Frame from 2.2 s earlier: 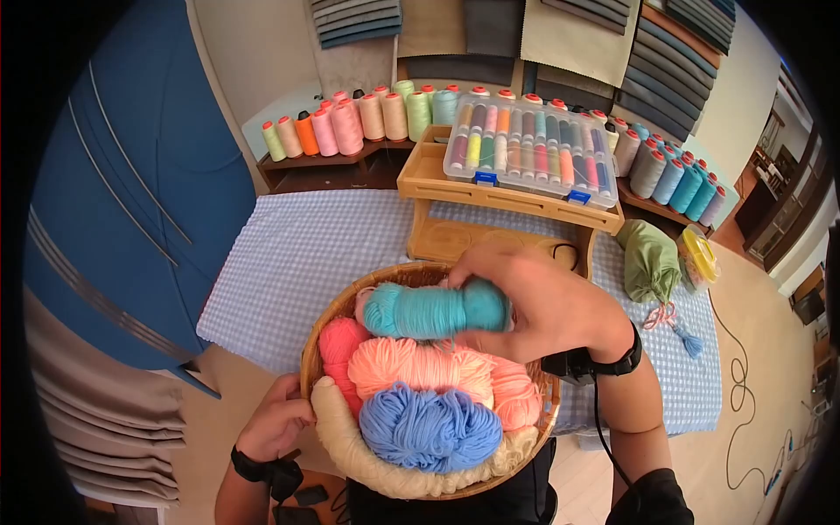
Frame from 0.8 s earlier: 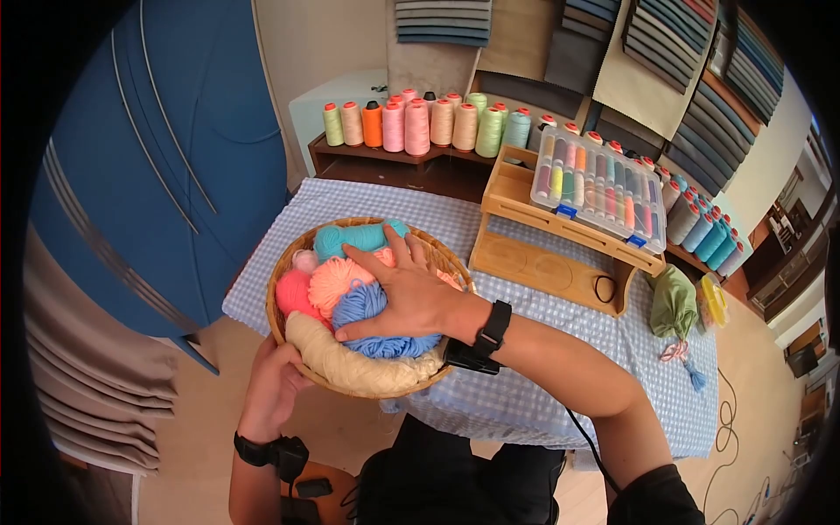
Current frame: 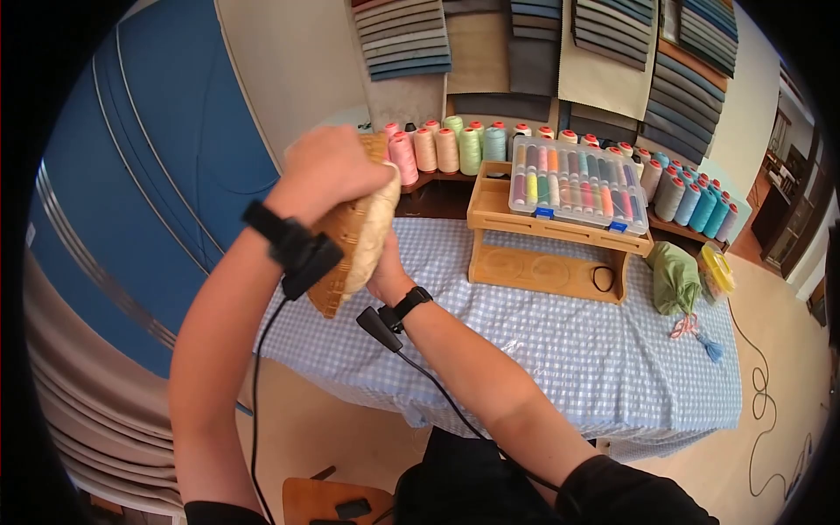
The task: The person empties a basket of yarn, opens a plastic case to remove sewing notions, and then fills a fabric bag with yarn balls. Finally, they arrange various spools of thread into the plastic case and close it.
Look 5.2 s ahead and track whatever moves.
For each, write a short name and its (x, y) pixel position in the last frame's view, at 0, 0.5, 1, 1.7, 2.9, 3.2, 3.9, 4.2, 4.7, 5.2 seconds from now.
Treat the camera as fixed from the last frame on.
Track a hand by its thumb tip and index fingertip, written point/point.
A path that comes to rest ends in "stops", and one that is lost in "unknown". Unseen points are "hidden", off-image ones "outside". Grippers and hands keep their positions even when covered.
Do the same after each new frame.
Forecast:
woven bamboo basket: (344, 236) (380, 245) (383, 250) (396, 254) (365, 170) (366, 155) (280, 239) (252, 277) (293, 272) (296, 270)
bunch of assorted yarn skeins: (377, 230) (407, 288) (408, 305) (420, 277) stops
left hand: (380, 175)/(344, 168) (445, 237)/(419, 217) (451, 243)/(428, 216) (353, 225)/(351, 245) (373, 294)/(349, 271) (338, 284)/(322, 271) (215, 298)/(236, 274) (218, 322)/(231, 311) (259, 308)/(270, 305) (237, 307)/(235, 319)
right hand: (374, 206)/(349, 203) (440, 223)/(414, 216) (459, 225)/(449, 225) (435, 238)/(444, 255) (417, 119)/(401, 125) (385, 125)/(385, 127) (331, 304)/(327, 290) (407, 325)/(391, 306) (415, 309)/(407, 301) (431, 325)/(409, 289)

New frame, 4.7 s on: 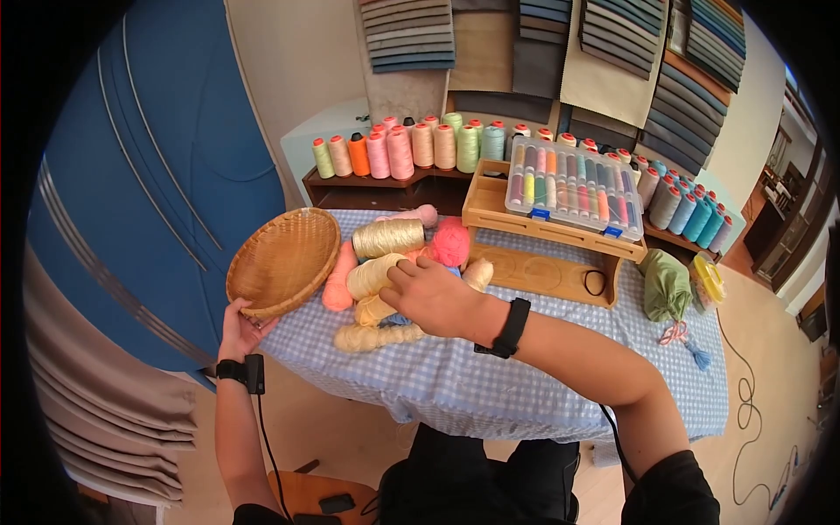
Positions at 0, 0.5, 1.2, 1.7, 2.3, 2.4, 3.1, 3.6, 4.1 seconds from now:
large clear plastic sewing case: (572, 185) (572, 185) (572, 185) (576, 187) (606, 249) (597, 304) (572, 327) stops
clear plastic spool tray: (572, 184) (572, 184) (572, 184) (576, 185) (609, 249) (600, 303) (581, 326) stops
bunch of small thread spools: (572, 184) (572, 184) (572, 184) (576, 185) (609, 249) (600, 303) (581, 326) stops
left hand: (248, 297)/(259, 295) (226, 296)/(223, 308) (471, 249)/(450, 195) (530, 185)/(517, 199) (543, 279)/(529, 219) (527, 339)/(515, 266) (522, 377)/(532, 351) (522, 387)/(526, 365) (501, 379)/(496, 322)
right hand: (407, 304)/(398, 296) (422, 321)/(401, 284) (637, 206)/(648, 199) (627, 207)/(636, 222) (670, 290)/(678, 276) (654, 341)/(663, 327) (610, 380)/(620, 346) (600, 403)/(608, 377) (608, 401)/(630, 358)

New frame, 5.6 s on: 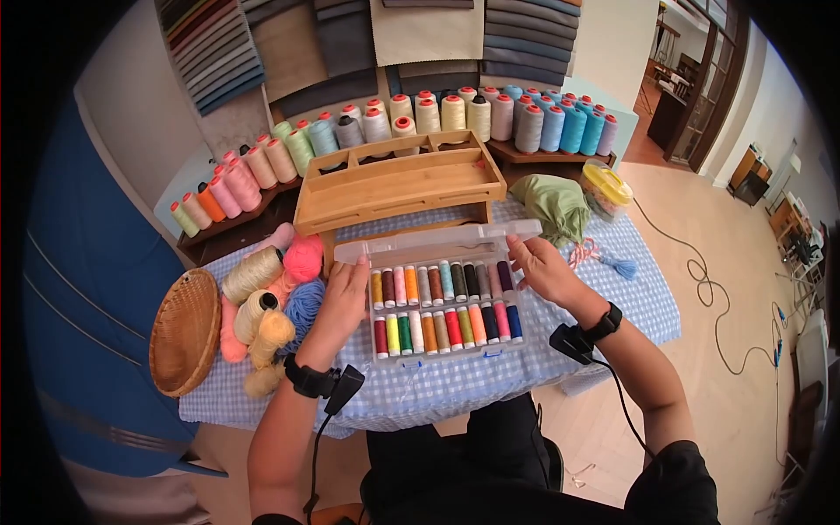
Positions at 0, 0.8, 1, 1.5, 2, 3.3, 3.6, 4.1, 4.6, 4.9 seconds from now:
clear plastic spool tray: (445, 307) (445, 307) (445, 307) (452, 342) (454, 342) (589, 314) (586, 317) (584, 311) (590, 307) (602, 278)
bunch of small thread spools: (445, 307) (445, 307) (445, 307) (452, 342) (454, 342) (587, 315) (582, 318) (578, 312) (582, 308) (595, 278)
left hand: (364, 258)/(361, 249) (376, 330)/(363, 308) (375, 364)/(372, 352) (379, 384)/(379, 364) (370, 376)/(378, 366) (522, 350)/(517, 306) (514, 359)/(546, 304) (511, 338)/(546, 296) (522, 331)/(581, 317) (550, 290)/(588, 267)
right hand: (507, 236)/(507, 257) (508, 277)/(517, 281) (527, 316)/(534, 312) (532, 335)/(534, 334) (527, 332)/(532, 336) (648, 309)/(643, 281) (635, 323)/(623, 303) (626, 348)/(620, 303) (628, 345)/(607, 304) (635, 298)/(617, 273)

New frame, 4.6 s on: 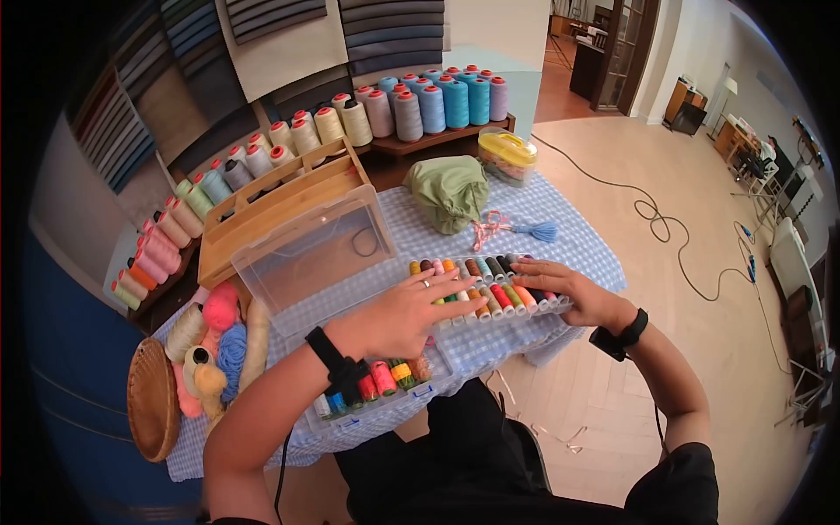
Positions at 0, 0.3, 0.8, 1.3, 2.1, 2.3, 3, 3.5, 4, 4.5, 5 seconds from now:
clear plastic spool tray: (488, 290) (497, 254) (485, 246) (481, 244) (480, 237) (479, 231) (322, 142) (277, 201) stops
bunch of small thread spools: (488, 290) (498, 253) (486, 245) (481, 251) (464, 258) stops
left hand: (424, 331)/(482, 303) (442, 282)/(480, 246) (446, 247)/(466, 215) (450, 233)/(432, 200) (455, 206)/(447, 191) (450, 208)/(438, 187) (238, 187)/(232, 171) (210, 254)/(212, 211) (305, 388)/(303, 366) (314, 379)/(314, 340) (319, 387)/(306, 345)
right hand: (557, 315)/(515, 279) (551, 263)/(524, 241) (542, 221)/(527, 224) (532, 221)/(517, 225) (539, 178)/(530, 197) (547, 172)/(545, 194) (420, 109)/(411, 101) (332, 188)/(329, 186) (421, 352)/(419, 334) (388, 348)/(384, 326) (373, 358)/(356, 323)

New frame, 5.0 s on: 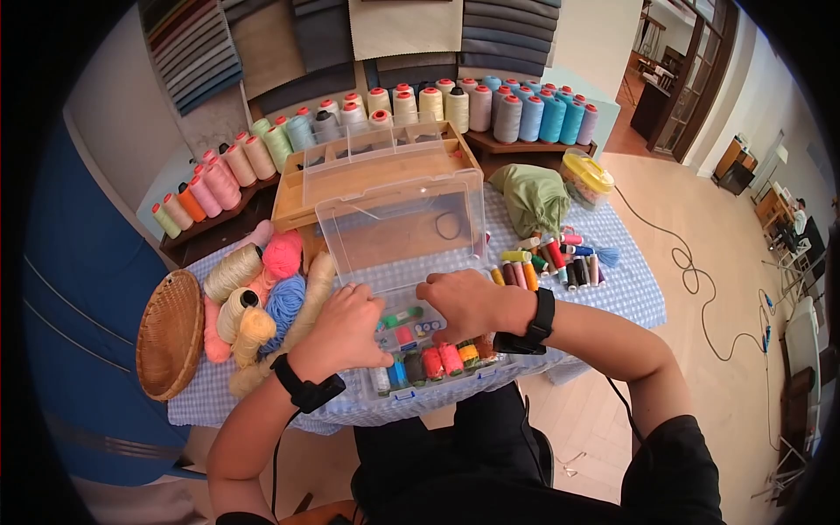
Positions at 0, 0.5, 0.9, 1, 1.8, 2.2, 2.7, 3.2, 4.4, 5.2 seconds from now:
large clear plastic sewing case: (416, 302) (416, 302) (416, 302) (416, 302) (416, 302) (416, 302) (416, 302) (412, 301) (317, 369) (287, 373)
small clear notions box with blue latch: (407, 325) (399, 309) (401, 295) (403, 295) (447, 309) (462, 319) (538, 280) (547, 270) (436, 243) (429, 301)
left hand: (382, 356)/(377, 312) (387, 334)/(378, 307) (399, 321)/(387, 289) (401, 322)/(390, 287) (414, 334)/(420, 265) (422, 340)/(438, 269) (344, 302)/(333, 295) (340, 279)/(347, 288) (226, 360)/(240, 359) (199, 371)/(213, 383)
right hand: (444, 337)/(434, 300) (431, 328)/(425, 314) (451, 315)/(441, 300) (454, 314)/(444, 298) (478, 241)/(471, 257) (494, 288)/(489, 280) (567, 263)/(560, 260) (583, 255)/(576, 253) (461, 240)/(461, 229) (455, 329)/(445, 308)

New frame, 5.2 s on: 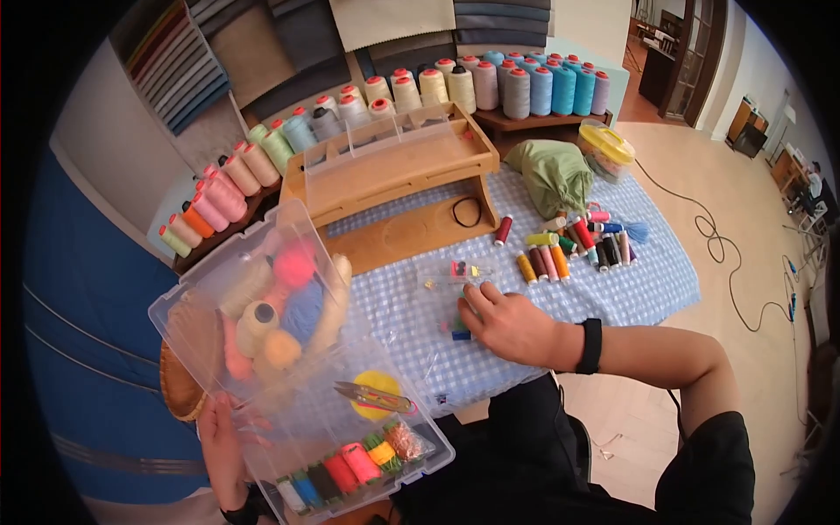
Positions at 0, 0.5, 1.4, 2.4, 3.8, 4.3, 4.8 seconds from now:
large clear plastic sewing case: (308, 387) (312, 393) (316, 382) (320, 372) stops
small clear notions box with blue latch: (453, 297) (456, 298) (458, 230) (463, 235) (471, 298) (471, 300) (465, 302)
left hand: (219, 393)/(235, 403) (210, 400)/(227, 408) (214, 388)/(231, 395) (221, 381)/(239, 383) (227, 382)/(245, 384) stops
right hand: (484, 324)/(471, 302) (483, 322)/(473, 307) (510, 243)/(488, 211) (508, 237)/(493, 225) (494, 314)/(495, 301) (501, 310)/(499, 303) (494, 320)/(490, 314)

